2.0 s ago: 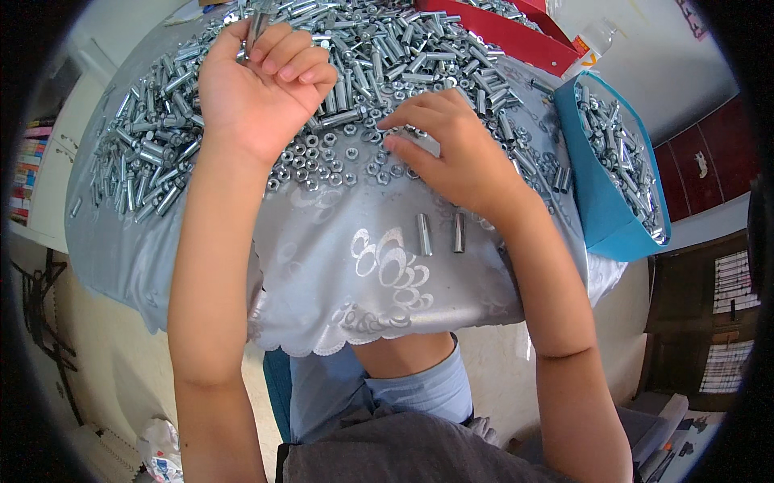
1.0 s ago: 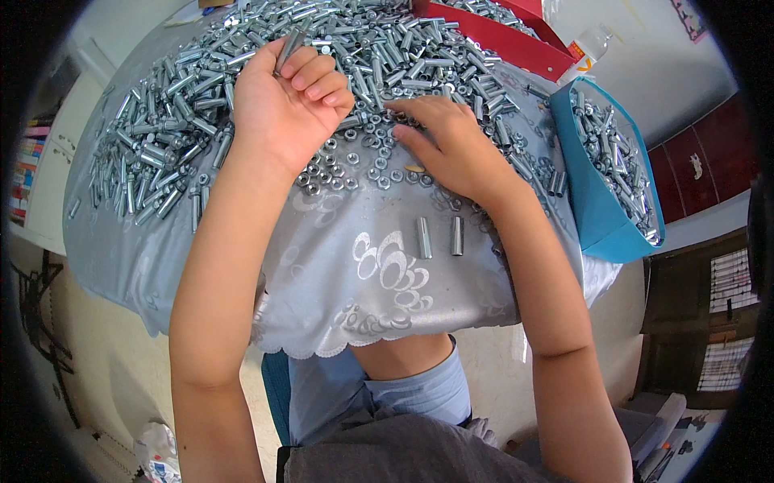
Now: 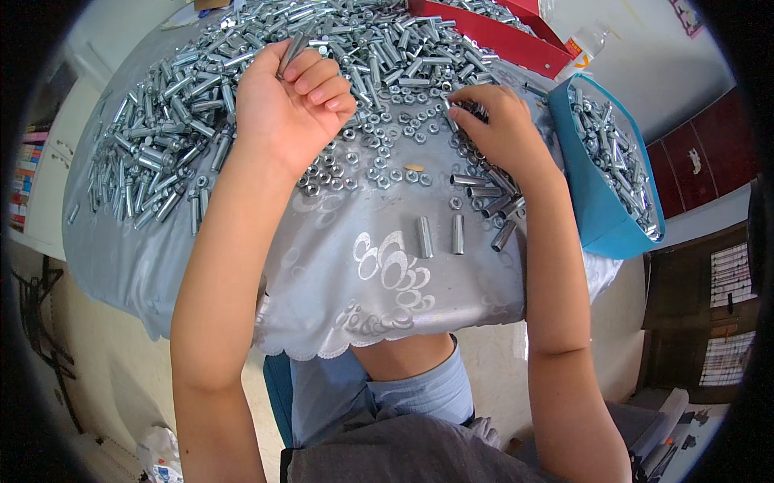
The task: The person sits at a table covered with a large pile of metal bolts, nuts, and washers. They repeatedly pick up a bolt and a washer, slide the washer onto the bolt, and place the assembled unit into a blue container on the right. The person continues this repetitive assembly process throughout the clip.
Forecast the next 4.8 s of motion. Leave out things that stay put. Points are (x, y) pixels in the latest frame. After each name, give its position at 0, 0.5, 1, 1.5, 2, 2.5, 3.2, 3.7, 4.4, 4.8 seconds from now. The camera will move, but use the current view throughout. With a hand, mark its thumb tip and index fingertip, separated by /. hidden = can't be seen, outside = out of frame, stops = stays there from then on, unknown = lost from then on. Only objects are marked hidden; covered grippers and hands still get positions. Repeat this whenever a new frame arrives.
silver sleeve anchor bolt: (293, 52) (297, 54) (313, 56) (330, 66) (373, 85) (378, 95) (366, 82) (369, 86) (392, 93) (395, 93)
silver hex nut: hidden hidden hidden hidden hidden hidden hidden (419, 135) (422, 89) (427, 91)
left hand: (298, 44)/(286, 80) (302, 43)/(290, 79) (313, 46)/(300, 84) (332, 55)/(315, 93) (368, 68)/(333, 108) (376, 76)/(338, 114) (366, 68)/(336, 108) (369, 74)/(339, 110) (382, 75)/(349, 114) (390, 75)/(356, 116)
right hand: (460, 113)/(458, 101) (414, 110)/(407, 92) (415, 110)/(419, 103) (422, 92)/(425, 95) (419, 84)/(410, 86) (421, 83)/(414, 85) (419, 126)/(430, 112) (424, 138)/(431, 132) (432, 82)/(420, 89) (437, 80)/(419, 83)

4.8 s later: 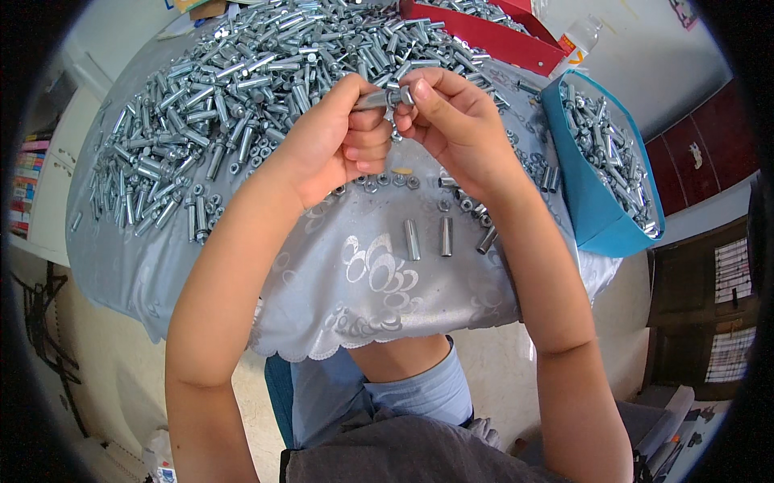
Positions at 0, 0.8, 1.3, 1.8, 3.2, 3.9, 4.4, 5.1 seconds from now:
silver sleeve anchor bolt: (376, 99) (368, 96) (369, 98) (372, 99) (382, 104) (378, 109) (402, 185) hidden
left hand: (371, 82)/(339, 124) (367, 82)/(333, 122) (369, 84)/(330, 121) (372, 86)/(333, 123) (374, 83)/(343, 125) (403, 99)/(380, 109) (396, 172)/(372, 191) (379, 111)/(381, 90)
right hand: (415, 84)/(399, 88) (408, 113)/(410, 85) (411, 123)/(410, 91) (410, 119)/(417, 91) (400, 109)/(409, 140) (420, 85)/(447, 137) (482, 52)/(472, 83) (448, 77)/(452, 95)

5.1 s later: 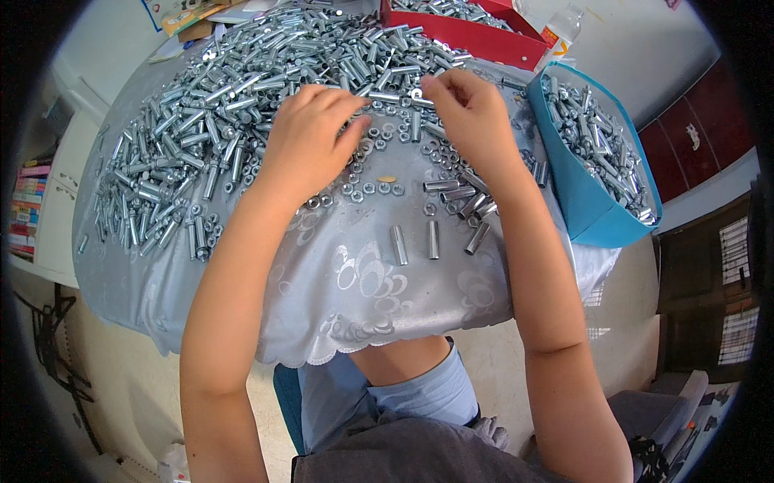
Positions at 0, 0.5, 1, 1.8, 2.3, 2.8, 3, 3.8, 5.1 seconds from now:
silver threaded bolt: hidden hidden hidden hidden (371, 107) (363, 103) (366, 96) (362, 113) (351, 108)
silver metal sleeve: hidden hidden hidden (407, 93) (402, 94) (396, 92) (394, 92) (378, 109) hidden
left hand: (362, 122)/(362, 101) (345, 130)/(343, 115) (330, 120)/(340, 102) (357, 120)/(353, 107) (363, 118)/(359, 105) (357, 110)/(354, 99) (356, 106)/(352, 93) (368, 116)/(371, 97) (343, 89)/(335, 125)
right hand: (426, 83)/(432, 100) (407, 134)/(414, 120) (413, 114)/(406, 100) (423, 86)/(413, 82) (415, 90)/(408, 79) (411, 90)/(407, 77) (412, 89)/(408, 77) (389, 103)/(379, 106) (387, 104)/(382, 109)

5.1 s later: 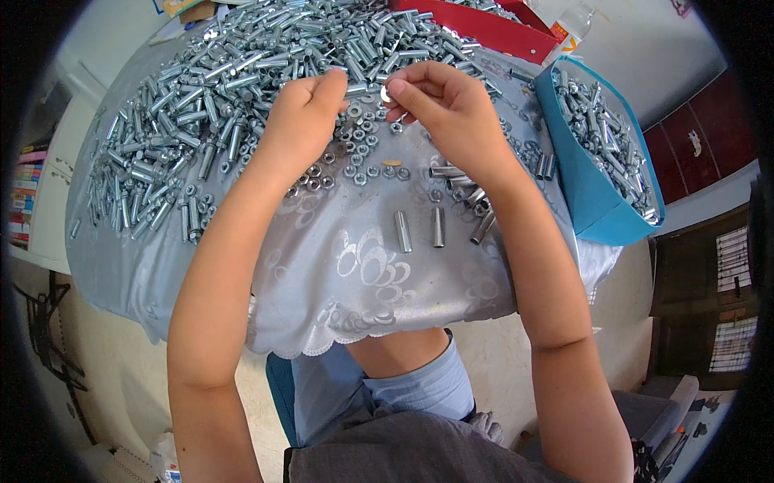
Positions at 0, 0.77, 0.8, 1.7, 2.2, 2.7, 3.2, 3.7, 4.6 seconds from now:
silver threaded bolt: (357, 88) (361, 94) (361, 94) (345, 81) (543, 269) (640, 328) (657, 351) (533, 200) (356, 83)
flat silver washer: (386, 93) (373, 93) (373, 92) (463, 164) (555, 263) (657, 306) hidden hidden hidden
left hand: (349, 68)/(339, 105) (346, 71)/(338, 116) (346, 73)/(337, 117) (330, 57)/(322, 98) (488, 192)/(475, 324) (501, 330)/(477, 403) (509, 363)/(483, 418) (493, 455)/(477, 454) (331, 75)/(331, 108)
right hand: (395, 85)/(389, 90) (381, 92)/(383, 93) (379, 92)/(382, 93) (358, 123)/(354, 120) (358, 121)/(353, 111) (355, 125)/(342, 113) (351, 131)/(339, 119) (344, 134)/(340, 123) (392, 58)/(381, 55)

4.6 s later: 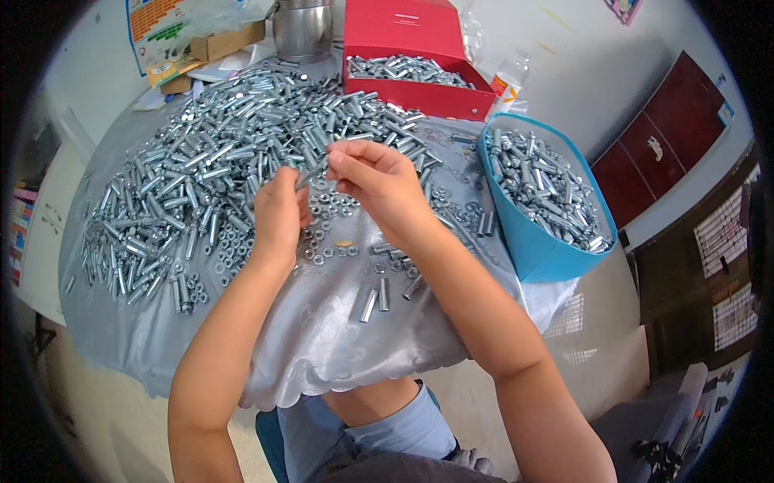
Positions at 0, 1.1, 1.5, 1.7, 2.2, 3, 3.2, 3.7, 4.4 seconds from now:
silver threaded bolt: (311, 174) (311, 181) (307, 180) (288, 174) (299, 178) (302, 182) (307, 183) (310, 182) (349, 237)
small silver washer: (329, 155) (327, 161) (315, 174) hidden hidden hidden hidden hidden hidden
silver hex nut: hidden hidden hidden hidden (319, 202) (315, 179) (324, 179) (327, 179) hidden
left hand: (291, 168)/(293, 198) (298, 174)/(292, 207) (294, 170)/(299, 204) (277, 160)/(276, 197) (289, 169)/(285, 203) (288, 166)/(279, 201) (292, 167)/(292, 205) (295, 166)/(296, 207) (346, 212)/(327, 238)
right hand: (336, 153)/(328, 149) (334, 164)/(327, 160) (318, 181)/(320, 167) (328, 177)/(329, 168) (323, 205)/(326, 194) (319, 189)/(318, 171) (323, 201)/(329, 194) (329, 194)/(333, 175) (370, 130)/(370, 128)

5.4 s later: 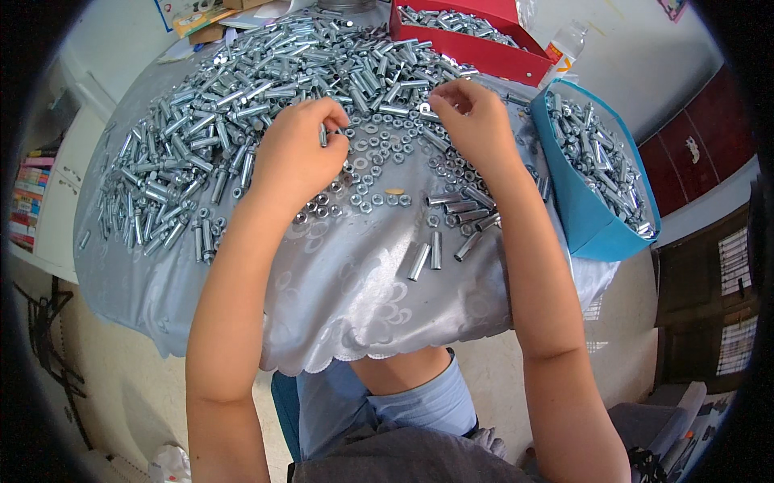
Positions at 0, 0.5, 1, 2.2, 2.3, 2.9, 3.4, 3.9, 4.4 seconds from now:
silver threaded bolt: hidden hidden hidden hidden hidden (360, 93) (343, 89) (351, 98) (374, 106)
silver metal sleeve: hidden hidden hidden hidden hidden (417, 101) (388, 111) (378, 125) (385, 116)
left hand: (335, 138)/(337, 126) (341, 138)/(352, 114) (350, 142)/(347, 122) (345, 94)/(361, 78) (341, 92)/(353, 79) (358, 112)/(361, 106) (355, 90)/(327, 57) (338, 79)/(344, 71) (376, 104)/(373, 89)
right hand: (436, 101)/(439, 97) (435, 118)/(437, 105) (404, 123)/(398, 106) (416, 123)/(412, 92) (414, 124)/(408, 92) (424, 115)/(415, 89) (393, 128)/(379, 90) (376, 141)/(384, 121) (381, 130)/(388, 106)

